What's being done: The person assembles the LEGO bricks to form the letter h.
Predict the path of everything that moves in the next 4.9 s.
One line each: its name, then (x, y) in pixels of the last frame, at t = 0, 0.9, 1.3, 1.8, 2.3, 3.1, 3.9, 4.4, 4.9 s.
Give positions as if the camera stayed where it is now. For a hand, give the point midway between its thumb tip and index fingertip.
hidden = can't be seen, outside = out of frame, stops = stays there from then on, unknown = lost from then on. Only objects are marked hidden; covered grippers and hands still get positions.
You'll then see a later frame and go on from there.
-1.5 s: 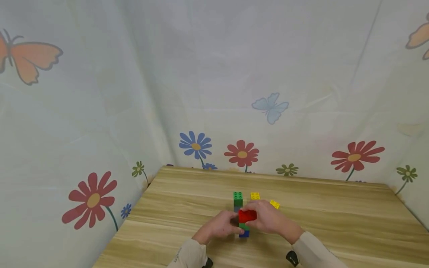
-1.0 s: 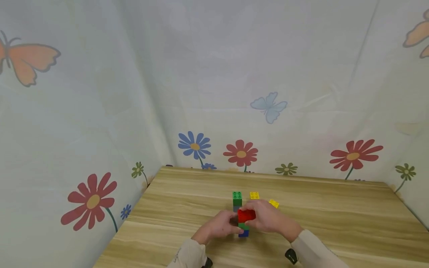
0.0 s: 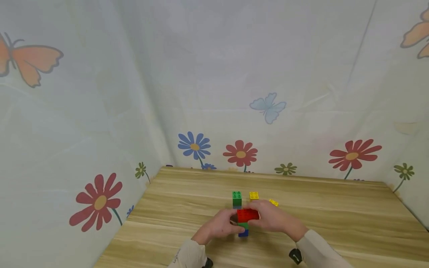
green and light blue brick stack: (237, 200) (237, 200) (237, 200) (237, 200) (237, 200) (238, 200) (253, 208) (261, 215) (264, 220)
right hand: (239, 214) (243, 204) (244, 199) (239, 196) (235, 194) (234, 195) (247, 201) (255, 207) (257, 213)

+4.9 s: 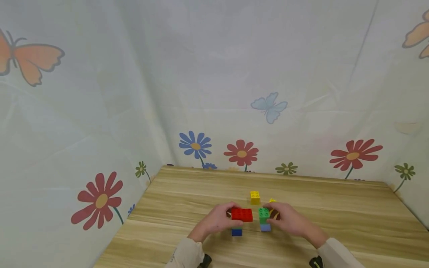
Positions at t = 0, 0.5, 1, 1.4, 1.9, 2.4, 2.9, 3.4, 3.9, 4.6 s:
left hand: (238, 214) (242, 213) (244, 213) (247, 213) (249, 212) (250, 210) stops

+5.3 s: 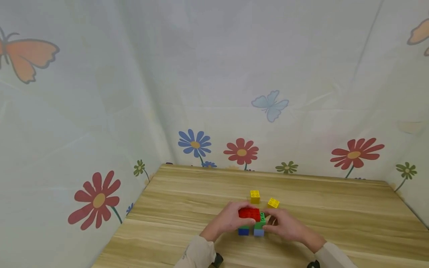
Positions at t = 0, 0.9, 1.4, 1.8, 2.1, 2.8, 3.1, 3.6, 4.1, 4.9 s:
yellow square brick: (273, 203) (273, 203) (273, 204) (273, 204) (273, 205) (274, 203) (271, 200) (263, 199) (253, 203) (246, 206)
left hand: (252, 212) (243, 213) stops
right hand: (254, 218) (268, 202) (265, 201) (265, 201) (265, 202) (265, 200) (262, 197) (255, 197) (244, 200) (238, 204)

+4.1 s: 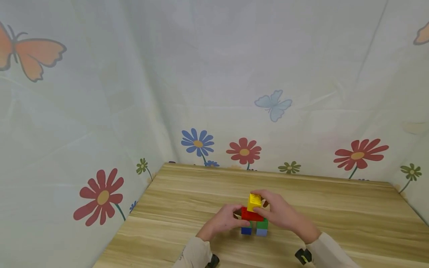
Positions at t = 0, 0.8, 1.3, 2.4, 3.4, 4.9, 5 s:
yellow square brick: (255, 203) (248, 206) stops
right hand: (247, 199) (240, 203) (240, 205) stops

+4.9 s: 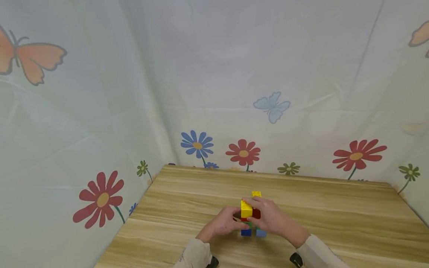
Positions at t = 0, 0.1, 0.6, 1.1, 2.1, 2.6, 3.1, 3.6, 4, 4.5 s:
yellow square brick: (257, 194) (257, 194) (257, 194) (257, 194) (257, 194) (257, 197) (257, 198) (262, 199) (266, 199) (268, 196)
right hand: (239, 208) (239, 208) (245, 207) (254, 198) (254, 193) (252, 194) (252, 197) (257, 197) (260, 196) (262, 193)

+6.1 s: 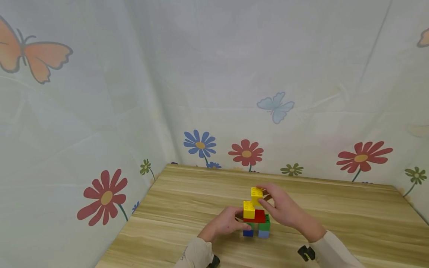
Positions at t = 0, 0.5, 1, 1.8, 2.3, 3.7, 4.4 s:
yellow square brick: (257, 195) (252, 197) (249, 199) stops
right hand: (251, 194) (247, 196) (244, 197) (244, 200) stops

